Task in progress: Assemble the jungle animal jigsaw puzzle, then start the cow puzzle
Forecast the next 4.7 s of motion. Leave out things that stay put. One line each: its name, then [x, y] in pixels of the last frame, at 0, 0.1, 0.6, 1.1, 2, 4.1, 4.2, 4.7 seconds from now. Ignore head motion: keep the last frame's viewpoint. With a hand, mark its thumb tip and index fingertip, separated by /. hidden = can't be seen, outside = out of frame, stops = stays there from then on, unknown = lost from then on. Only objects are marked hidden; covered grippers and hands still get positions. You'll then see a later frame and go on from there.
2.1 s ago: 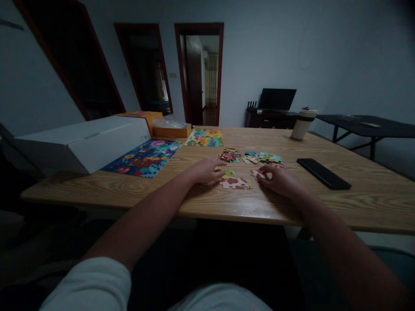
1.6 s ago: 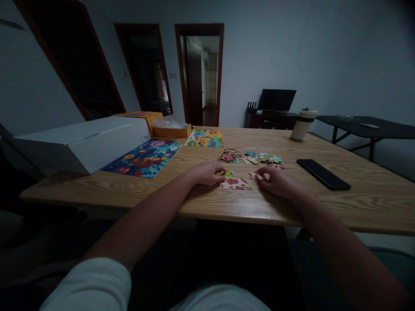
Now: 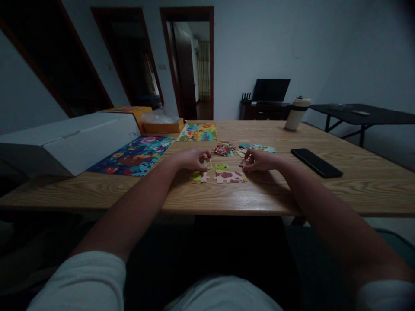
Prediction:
green and pink puzzle piece: [200, 177] [200, 177] [200, 177] [202, 177] [191, 176] stops
green puzzle piece with white fence: [207, 164] [206, 164] [196, 165] [196, 165] [196, 165] [196, 165] hidden hidden
left hand: [207, 170]/[211, 159] [207, 168]/[210, 161] [201, 164]/[202, 156] [202, 184]/[200, 175] [202, 167]/[201, 155] unknown
right hand: [245, 170]/[245, 162] [244, 171]/[244, 163] [237, 164]/[236, 158] [231, 183]/[229, 174] [231, 179]/[230, 170] [264, 147]/[265, 143] [253, 152]/[256, 147] [263, 144]/[262, 145]

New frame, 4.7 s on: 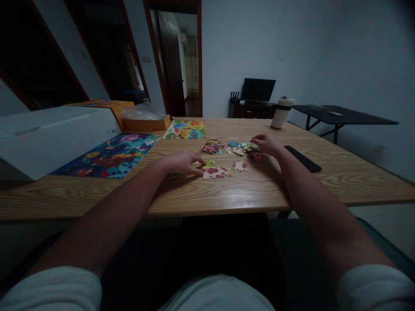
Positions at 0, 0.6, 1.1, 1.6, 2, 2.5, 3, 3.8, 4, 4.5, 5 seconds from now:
green puzzle piece with white fence: hidden hidden hidden hidden [240, 150] [208, 180] [207, 187] [202, 187] [199, 190] [223, 193] [234, 192]
left hand: [204, 175]/[204, 165] [203, 175]/[203, 165] [202, 175]/[203, 165] [203, 176]/[204, 163] [202, 175]/[203, 164] [203, 173]/[206, 161] [205, 181]/[211, 169] [199, 185]/[208, 168] [196, 189]/[207, 167] [220, 189]/[222, 176] [209, 180]/[214, 173]
right hand: [251, 142]/[250, 144] [251, 150]/[253, 144] [259, 145]/[263, 140] [237, 155]/[235, 149] [240, 148]/[241, 151] [215, 191]/[211, 183] [220, 188]/[208, 182] [219, 183]/[212, 180] [221, 182]/[214, 179] [226, 193]/[218, 182] [244, 201]/[234, 188]

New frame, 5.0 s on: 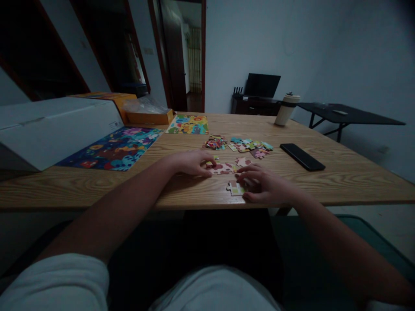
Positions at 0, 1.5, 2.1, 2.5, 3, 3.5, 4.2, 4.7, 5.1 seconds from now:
green puzzle piece with white fence: [237, 187] [218, 178] [227, 176] [228, 177] [229, 177] [230, 176] [235, 175] [257, 178] [257, 182]
left hand: [212, 175]/[217, 168] [207, 170]/[210, 157] [208, 172]/[211, 159] [209, 172]/[212, 161] [208, 172]/[211, 161] [209, 173]/[211, 161] [209, 172]/[211, 162] [210, 171]/[212, 163] [208, 167]/[209, 159]
right hand: [247, 197]/[237, 183] [225, 186]/[213, 177] [233, 182]/[227, 175] [227, 182]/[224, 174] [230, 183]/[225, 175] [232, 182]/[224, 168] [233, 173]/[227, 162] [256, 170]/[250, 163] [243, 165]/[245, 166]

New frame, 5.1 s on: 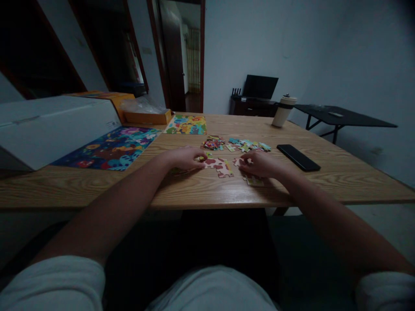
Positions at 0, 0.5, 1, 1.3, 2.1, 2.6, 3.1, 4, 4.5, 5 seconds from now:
pink cow-spotted puzzle piece: [241, 162] [212, 165] [212, 170] stops
green and pink puzzle piece: hidden hidden hidden hidden hidden [180, 169] [182, 170] [198, 170] stops
left hand: [205, 167]/[207, 159] [205, 165]/[208, 157] [207, 177]/[210, 168] [213, 179]/[208, 172] unknown
right hand: [241, 165]/[243, 167] [225, 162]/[215, 160] [229, 164]/[219, 161] [226, 167]/[220, 165] [221, 168]/[217, 167] [235, 149]/[231, 147] [229, 159]/[226, 156] [221, 169]/[215, 164] [220, 170]/[210, 163] [232, 166]/[225, 157]

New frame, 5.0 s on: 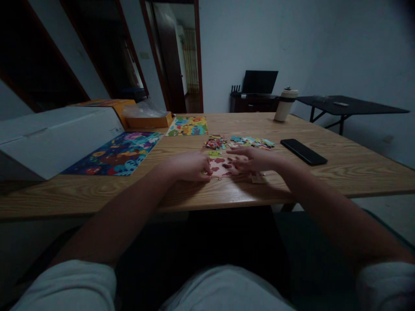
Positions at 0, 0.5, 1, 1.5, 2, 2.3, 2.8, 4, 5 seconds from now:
green puzzle piece with white fence: [196, 158] [196, 158] [196, 158] [196, 158] [196, 158] [196, 158] [196, 158] [196, 158] [203, 167]
green puzzle piece with white fence: [257, 180] [258, 177] [239, 182] [236, 182] [223, 187] [218, 185] [217, 185] [223, 185] [223, 185]
right hand: [235, 165]/[228, 155] [266, 185]/[260, 177] [249, 187]/[241, 178] [244, 187]/[236, 179] [233, 191]/[227, 184] [226, 191]/[220, 184] [226, 191]/[219, 181] [245, 138]/[244, 137] [246, 147]/[244, 147]

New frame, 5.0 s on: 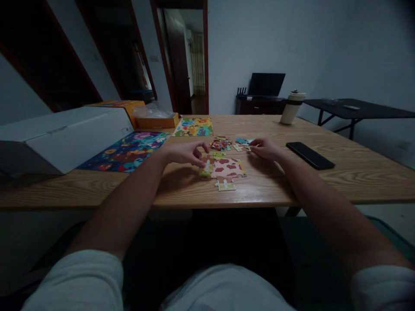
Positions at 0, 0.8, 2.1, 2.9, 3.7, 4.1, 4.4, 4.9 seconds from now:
green puzzle piece with white fence: [207, 167] [214, 187] [215, 187] [209, 185] stops
pale green edge puzzle piece: [238, 148] [238, 148] [238, 148] [238, 148] [238, 146] [237, 172] [237, 181] [239, 181]
left hand: [206, 167]/[208, 156] [213, 186]/[214, 183] [215, 192]/[215, 189] [209, 154]/[209, 152] [202, 151]/[203, 149] stops
right hand: [251, 149]/[249, 149] [249, 150]/[248, 150] [251, 147]/[250, 148] [259, 154]/[263, 155] [239, 148]/[244, 149] [248, 172]/[242, 171] [247, 186]/[240, 183] [241, 186]/[236, 182]

